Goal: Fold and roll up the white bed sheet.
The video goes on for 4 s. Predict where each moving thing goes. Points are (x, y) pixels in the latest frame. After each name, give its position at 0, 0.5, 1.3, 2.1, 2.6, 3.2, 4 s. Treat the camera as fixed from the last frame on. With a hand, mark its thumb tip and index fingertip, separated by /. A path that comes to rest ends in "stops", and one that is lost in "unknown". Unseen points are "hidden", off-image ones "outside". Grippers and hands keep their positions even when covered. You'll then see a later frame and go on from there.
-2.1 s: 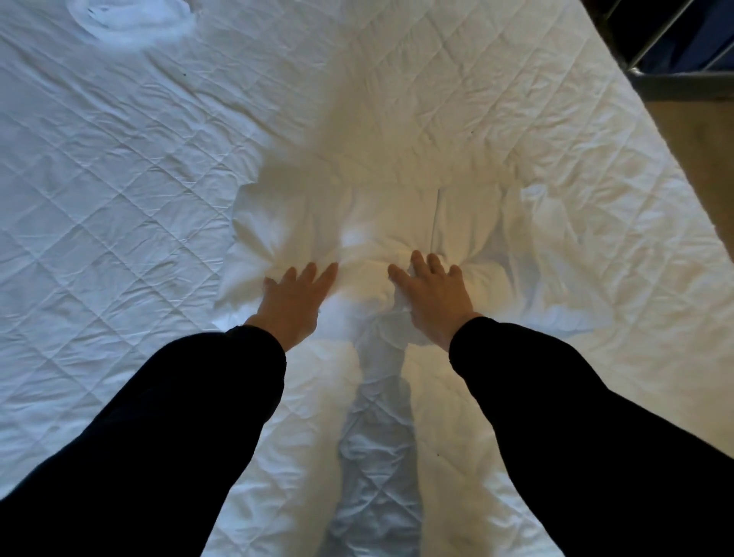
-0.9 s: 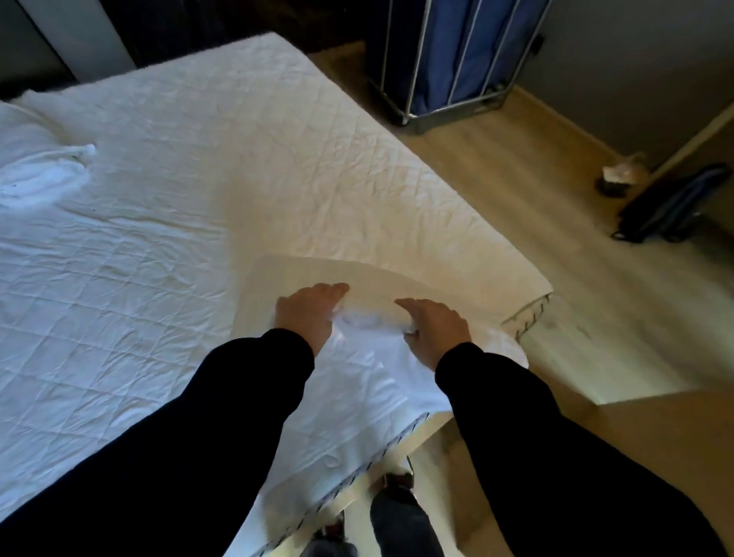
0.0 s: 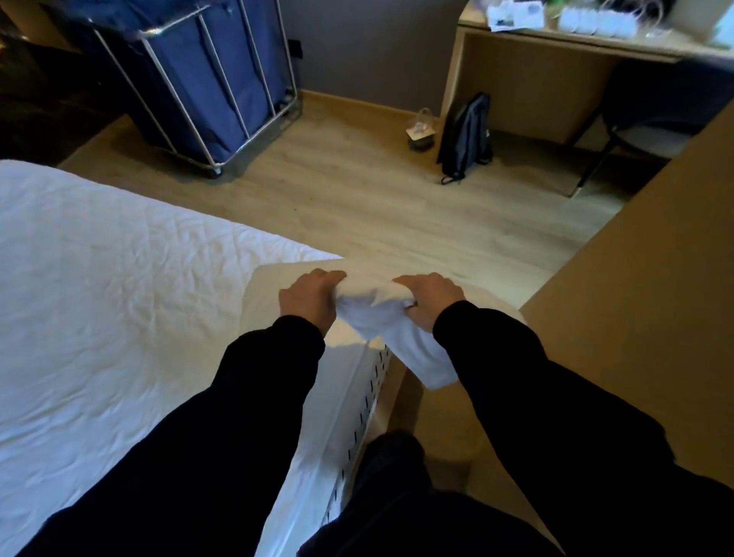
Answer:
folded white bed sheet: (376, 306) (405, 211) (379, 113) (251, 58) (165, 35) (49, 30) outside
left hand: (325, 293)/(341, 270) (362, 200)/(380, 182) (350, 111)/(354, 96) (233, 66)/(227, 57) (144, 38)/(137, 31) (23, 36)/(16, 33) outside
right hand: (404, 298)/(393, 273) (436, 203)/(421, 186) (401, 99)/(383, 97) (266, 50)/(250, 50) (177, 33)/(164, 35) (54, 25)/(45, 31) outside

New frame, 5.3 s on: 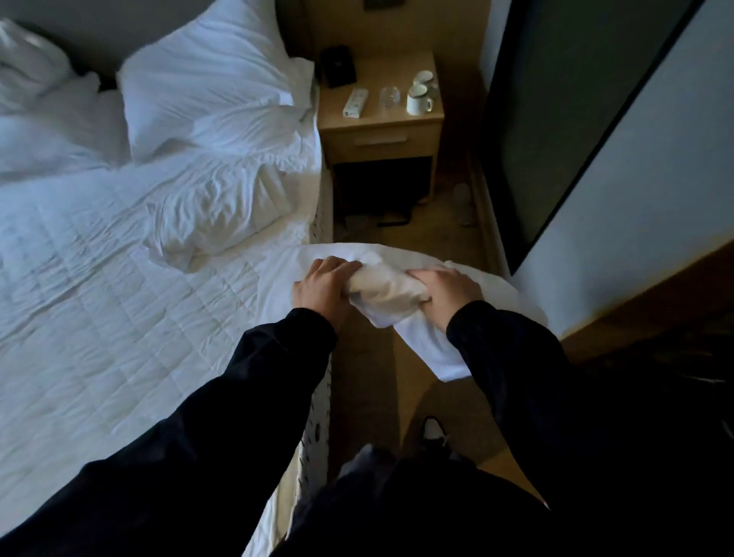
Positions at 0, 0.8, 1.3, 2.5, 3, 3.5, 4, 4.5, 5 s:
folded white bed sheet: (387, 292) (292, 158) (238, 134) (198, 176) (210, 189) (210, 193) (223, 192) (228, 202) (213, 186)
left hand: (344, 284)/(357, 260) (258, 171)/(263, 150) (210, 153)/(211, 134) (193, 181)/(177, 185) (207, 198)/(188, 192) (207, 202)/(191, 195) (220, 243)/(200, 218) (228, 270)/(209, 231) (205, 227)/(194, 201)
right hand: (422, 294)/(402, 279) (315, 150)/(296, 148) (254, 122)/(235, 123) (199, 175)/(198, 170) (208, 191)/(203, 176) (211, 196)/(205, 179) (235, 231)/(216, 208) (241, 229)/(224, 220) (225, 199)/(213, 196)

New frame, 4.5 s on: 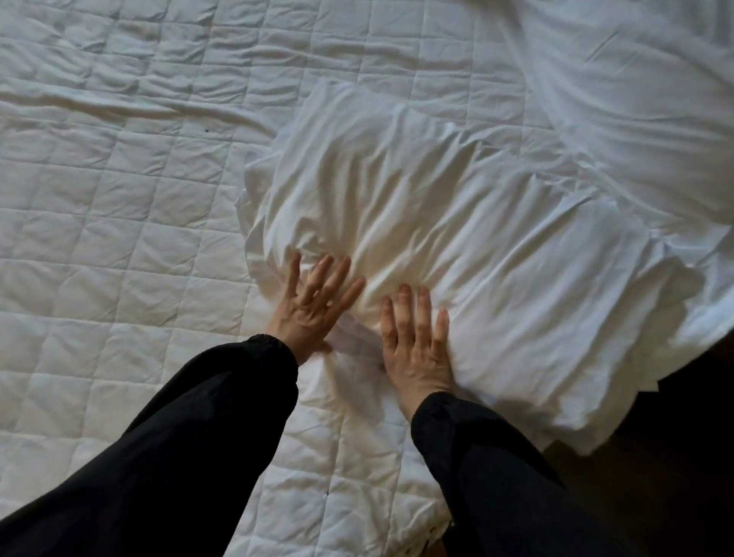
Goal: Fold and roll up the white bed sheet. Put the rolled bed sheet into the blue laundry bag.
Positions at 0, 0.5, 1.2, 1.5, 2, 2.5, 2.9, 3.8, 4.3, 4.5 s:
folded white bed sheet: (442, 253) (453, 225) (496, 185) (492, 168) (519, 138) (495, 132) (416, 262) (392, 278) (259, 429) outside
left hand: (317, 351)/(356, 272) (354, 267)/(385, 220) (391, 218)/(429, 141) (407, 205)/(464, 93) (429, 186)/(472, 94) (429, 192)/(444, 119) (362, 343)/(353, 249) (343, 312)/(328, 264) (192, 493)/(121, 469) outside
right hand: (404, 332)/(396, 294) (441, 284)/(429, 251) (442, 266)/(513, 165) (497, 231)/(538, 130) (535, 199)/(537, 139) (538, 196)/(522, 150) (455, 277)/(434, 238) (424, 285)/(421, 247) (313, 418)/(310, 367) outside

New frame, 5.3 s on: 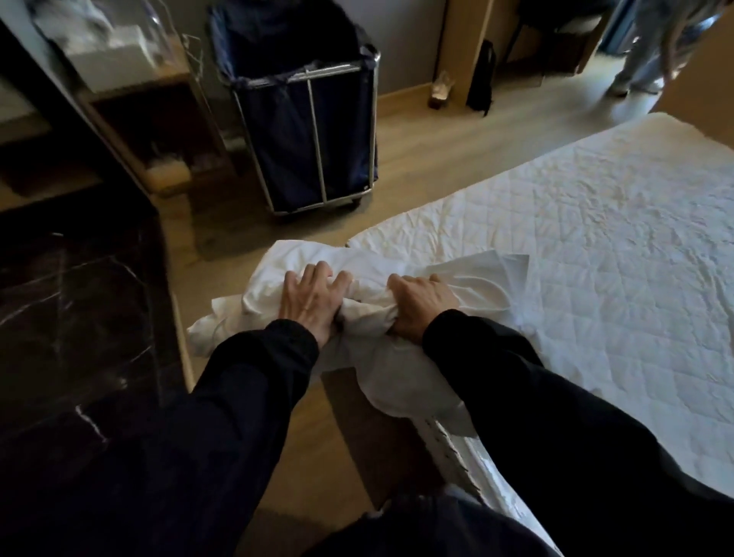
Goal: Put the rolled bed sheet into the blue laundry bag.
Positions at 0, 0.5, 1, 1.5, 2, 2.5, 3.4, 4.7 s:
folded white bed sheet: (369, 312) (309, 264) (251, 196) (221, 130) (240, 71) (248, 32) (289, 22) (291, 86)
left hand: (340, 300)/(342, 280) (266, 256)/(269, 232) (209, 176)/(208, 152) (173, 101)/(171, 83) (202, 34)/(202, 17) outside outside (254, 47)/(265, 44)
right hand: (381, 316)/(391, 291) (315, 250)/(319, 227) (248, 163)/(250, 146) (206, 96)/(210, 83) (226, 37)/(231, 25) outside outside (276, 54)/(279, 51)

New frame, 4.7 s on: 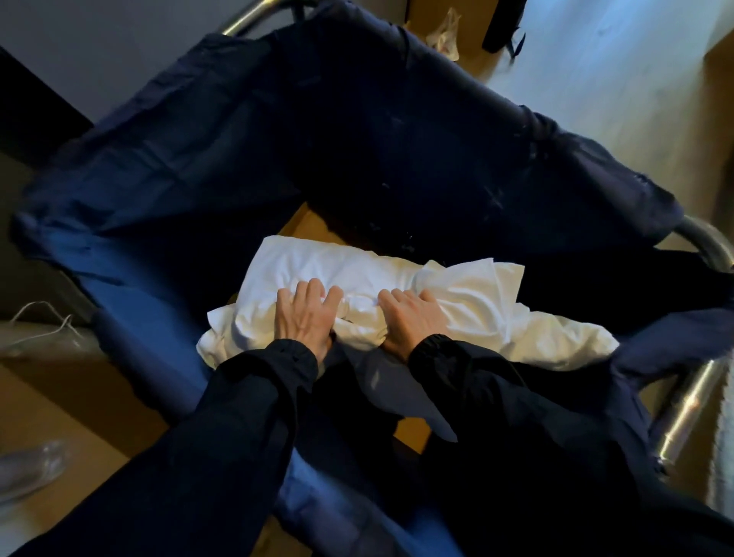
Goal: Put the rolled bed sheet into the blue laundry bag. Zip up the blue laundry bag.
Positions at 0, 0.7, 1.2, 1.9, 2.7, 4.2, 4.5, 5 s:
left hand: (303, 333)/(324, 304) (359, 316)/(360, 291) (466, 333)/(462, 320) (709, 374)/(696, 362) (726, 180)/outside (602, 77)/(589, 80) (562, 51)/(560, 45) (506, 83)/(490, 82)
right hand: (382, 325)/(384, 310) (394, 314)/(392, 296) (475, 335)/(477, 314) outside outside (634, 12)/(608, 21) (560, 45)/(539, 53) (475, 118)/(447, 122)

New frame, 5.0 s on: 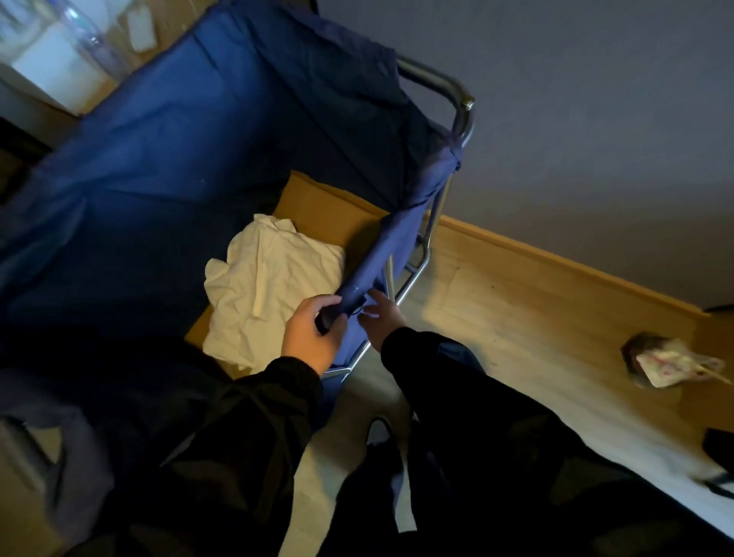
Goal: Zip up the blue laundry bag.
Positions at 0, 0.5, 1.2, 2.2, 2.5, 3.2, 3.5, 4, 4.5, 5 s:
left hand: (343, 321)/(343, 303) (363, 316)/(367, 287) (372, 309)/(363, 310) (367, 312)/(370, 311) (369, 316)/(370, 313) (369, 313)/(371, 311) (371, 311)/(370, 307) (382, 311)/(363, 308) (363, 305)/(365, 285) (402, 244)/(413, 221)
right hand: (360, 317)/(366, 294) (365, 319)/(363, 313) (364, 321)/(374, 300) (364, 312)/(370, 298) (363, 314)/(374, 291) (364, 308)/(371, 294) (361, 309)/(367, 295) (366, 313)/(370, 298) (380, 311)/(384, 286) (428, 255)/(428, 233)

